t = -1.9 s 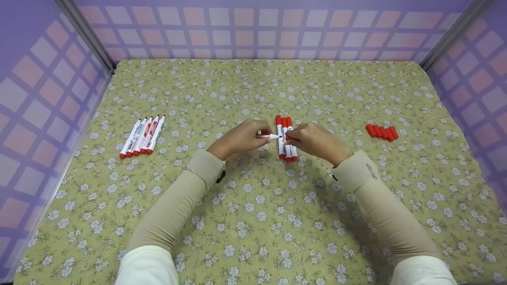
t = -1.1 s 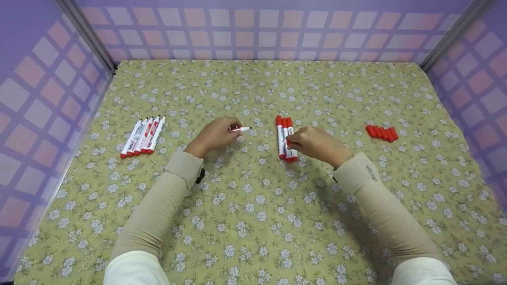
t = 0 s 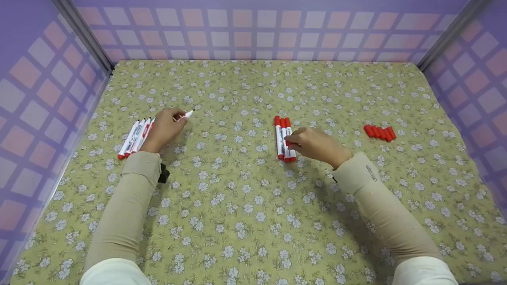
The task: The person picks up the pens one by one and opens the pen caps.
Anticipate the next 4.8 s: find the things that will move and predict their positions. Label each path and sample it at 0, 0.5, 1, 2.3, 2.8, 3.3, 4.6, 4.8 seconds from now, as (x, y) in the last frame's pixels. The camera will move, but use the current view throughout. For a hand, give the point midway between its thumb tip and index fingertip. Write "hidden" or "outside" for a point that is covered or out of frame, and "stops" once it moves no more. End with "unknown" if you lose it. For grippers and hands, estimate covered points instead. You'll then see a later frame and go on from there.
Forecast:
white marker pen: (181, 119) (169, 122) (163, 129) (160, 137) stops
red pen cap: (288, 143) (288, 145) (288, 145) (295, 141) (311, 132) (330, 126) (361, 125) (363, 126)
left hand: (185, 114) (169, 117) (164, 124) (162, 123) (185, 116) (223, 119) (271, 129) (273, 130)
right hand: (284, 144) (283, 145) (283, 146) (289, 142) (304, 133) (322, 125) (356, 121) (358, 123)

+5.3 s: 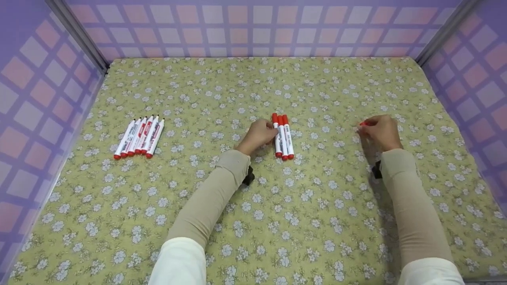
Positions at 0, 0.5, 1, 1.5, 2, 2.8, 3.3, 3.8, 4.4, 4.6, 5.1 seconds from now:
white marker pen: (277, 138) (277, 138) (277, 138) (275, 138) (274, 138) (272, 135) (266, 128) (264, 125) (260, 127) (259, 127) (261, 131)
red pen cap: (274, 118) (275, 118) (274, 117) (275, 118) (276, 118) (278, 115) (281, 114) (281, 119) (278, 125) (279, 126) (281, 131)
right hand: (357, 122) (356, 125) (355, 126) (356, 126) (358, 122) (347, 112) (330, 112) (307, 115) (285, 123) (280, 126) (272, 131)

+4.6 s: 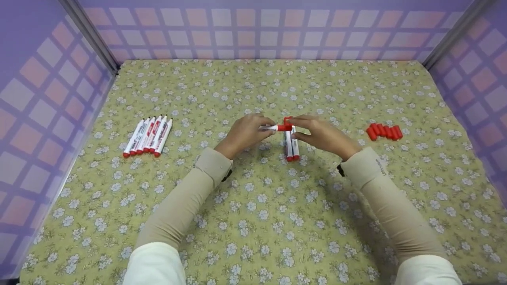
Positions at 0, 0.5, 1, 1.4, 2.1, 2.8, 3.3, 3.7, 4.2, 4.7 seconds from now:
white marker pen: (265, 128) (267, 132) (268, 134) (268, 135) (269, 136) (269, 136) (263, 133) (249, 127) (228, 122) (204, 122)
red pen cap: (285, 127) (287, 132) (284, 134) (284, 135) hidden hidden (285, 133) (287, 132) (290, 133) (293, 134)
left hand: (273, 127) (275, 131) (277, 132) (278, 134) (278, 135) (277, 134) (270, 131) (255, 125) (232, 119) (207, 117)
right hand: (286, 127) (278, 132) (277, 134) (278, 135) (279, 136) (280, 134) (280, 132) (283, 131) (285, 132) (287, 133)

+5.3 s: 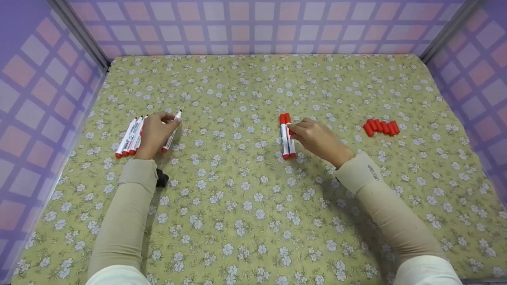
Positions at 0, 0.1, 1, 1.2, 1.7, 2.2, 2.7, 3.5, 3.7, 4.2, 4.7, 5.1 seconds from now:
white marker pen: (173, 131) (170, 131) (163, 139) stops
red pen cap: (292, 132) (292, 132) (294, 133) (295, 133) (300, 132) (310, 129) (325, 126) (355, 123) (361, 123) (366, 124) stops
left hand: (177, 117) (174, 117) (166, 123) (167, 124) (165, 122) (169, 114) (197, 113) (241, 122) (249, 124) (264, 128) (273, 131) (277, 131)
right hand: (286, 130) (287, 131) (288, 132) (289, 133) (293, 131) (303, 128) (318, 125) (348, 124) (355, 122) (360, 123) (359, 128) (359, 129)

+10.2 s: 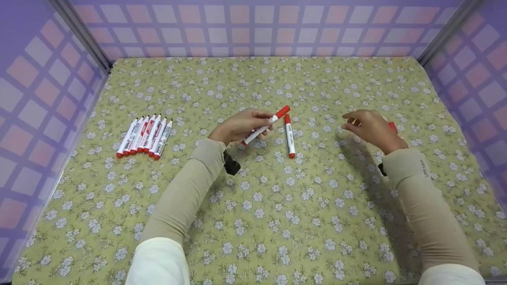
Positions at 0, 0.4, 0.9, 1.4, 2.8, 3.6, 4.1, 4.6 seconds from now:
white marker pen: (263, 128) (259, 128) (261, 127) (263, 129) (266, 132) (266, 132) (260, 132) (250, 131)
red pen cap: (283, 112) (281, 116) (283, 124) (285, 127) (284, 133) stops
left hand: (272, 115) (270, 118) (273, 123) (275, 128) (277, 132) (277, 131) (270, 132) (262, 129)
right hand: (339, 120) (325, 121) (306, 120) (291, 124) (278, 135) stops

